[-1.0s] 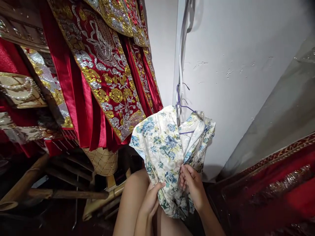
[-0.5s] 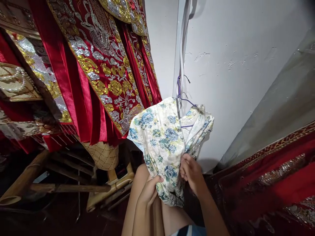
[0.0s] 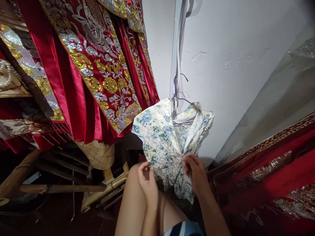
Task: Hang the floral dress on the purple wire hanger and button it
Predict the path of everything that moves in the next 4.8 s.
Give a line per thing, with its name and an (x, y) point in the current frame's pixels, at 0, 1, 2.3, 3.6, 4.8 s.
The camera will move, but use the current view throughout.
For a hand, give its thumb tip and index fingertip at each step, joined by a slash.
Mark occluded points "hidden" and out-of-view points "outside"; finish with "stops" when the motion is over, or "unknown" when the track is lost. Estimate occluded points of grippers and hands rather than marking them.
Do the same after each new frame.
floral dress: (170, 144) (172, 140) (163, 134) (176, 173) (172, 152)
left hand: (151, 170)/(148, 166) (181, 171)/(183, 176) (129, 114)/(130, 115) (193, 181)/(201, 180) (138, 144)/(137, 144)
right hand: (182, 159)/(184, 165) (179, 118)/(179, 124) (177, 143)/(178, 149) (195, 157)/(176, 163) (194, 120)/(197, 126)

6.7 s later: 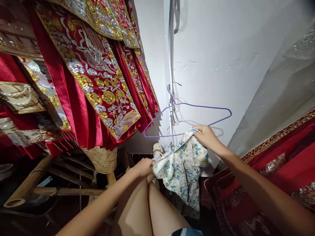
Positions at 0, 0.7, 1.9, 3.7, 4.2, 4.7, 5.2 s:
floral dress: (183, 167) (169, 149) (179, 149) (169, 148) (163, 141) (169, 144) (176, 141)
purple wire hanger: (180, 113) (174, 112) (171, 102) (169, 108) stops
left hand: (154, 166)/(152, 166) (146, 119)/(155, 111) (148, 118)/(146, 121) (162, 166)/(160, 159) (171, 171)/(166, 159) (165, 170)/(153, 162) (176, 168)/(180, 169)
right hand: (194, 132)/(197, 136) (198, 131)/(194, 115) (222, 99)/(212, 101) unknown

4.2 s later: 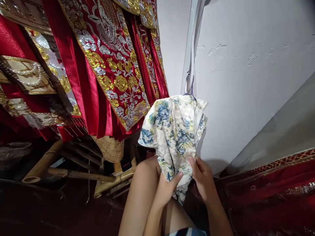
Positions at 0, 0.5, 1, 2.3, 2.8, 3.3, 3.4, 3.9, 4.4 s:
floral dress: (175, 138) (183, 141) (190, 139) (182, 131) (196, 153) (208, 173) (199, 173) (209, 168) (182, 156)
left hand: (182, 171)/(177, 157) (176, 168)/(164, 158) (187, 168)/(192, 170) (143, 115)/(145, 114) (174, 135)/(173, 137) (205, 152)/(212, 141) (197, 145)/(203, 146) (195, 180)/(192, 155) (170, 145)/(166, 153)
right hand: (188, 157)/(193, 169) (198, 161)/(201, 177) (195, 149)/(196, 160) (189, 139)/(191, 150) (188, 165)/(192, 180) (189, 157)/(190, 159) (195, 170)/(189, 167) (201, 149)/(197, 155) (192, 116)/(188, 120)

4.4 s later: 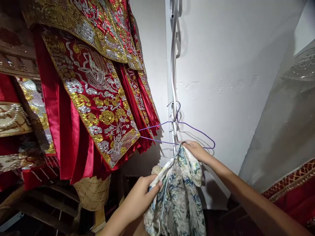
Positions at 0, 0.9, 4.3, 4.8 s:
floral dress: (178, 193) (183, 181) (170, 182) (169, 183)
purple wire hanger: (175, 130) (188, 130) (174, 135) (174, 135)
left hand: (162, 182)/(159, 192) (160, 133)/(156, 137) unknown
right hand: (182, 142)/(180, 146) (196, 151)/(201, 158) (197, 210)/(187, 203) (179, 198)/(181, 215)

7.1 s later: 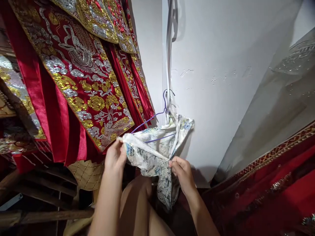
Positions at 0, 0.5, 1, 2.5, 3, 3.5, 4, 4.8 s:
floral dress: (158, 152) (175, 173) (171, 207) (166, 174) (167, 170) (181, 169) (179, 166) (140, 213)
purple wire hanger: (163, 118) (163, 118) (163, 118) (163, 118) (171, 121) (167, 115) (166, 115) (114, 153)
left hand: (118, 132)/(120, 134) (144, 171)/(146, 176) (164, 181)/(167, 190) (135, 157)/(130, 166) (145, 124)/(143, 132) (133, 122)/(132, 127) (144, 122)/(144, 126) (129, 121)/(141, 144)
right hand: (170, 162)/(172, 169) (175, 175)/(175, 186) unknown

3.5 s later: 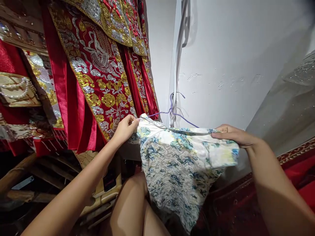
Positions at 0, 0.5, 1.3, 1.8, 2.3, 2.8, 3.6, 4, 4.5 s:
floral dress: (181, 167) (180, 165) (141, 199) (174, 172) (177, 161) (163, 160) (165, 160) (173, 154) (169, 158)
purple wire hanger: (172, 115) (171, 115) (122, 144) (178, 123) (175, 119) stops
left hand: (140, 120)/(138, 124) (150, 120)/(149, 124) (137, 118)/(146, 140) unknown
right hand: (210, 136)/(212, 139) (218, 133)/(202, 135) (168, 163)/(165, 141) (225, 139)/(224, 140) (224, 155)/(221, 152) (166, 173)/(166, 185) (166, 181)/(171, 190) (160, 183)/(162, 192) (181, 137)/(182, 142)

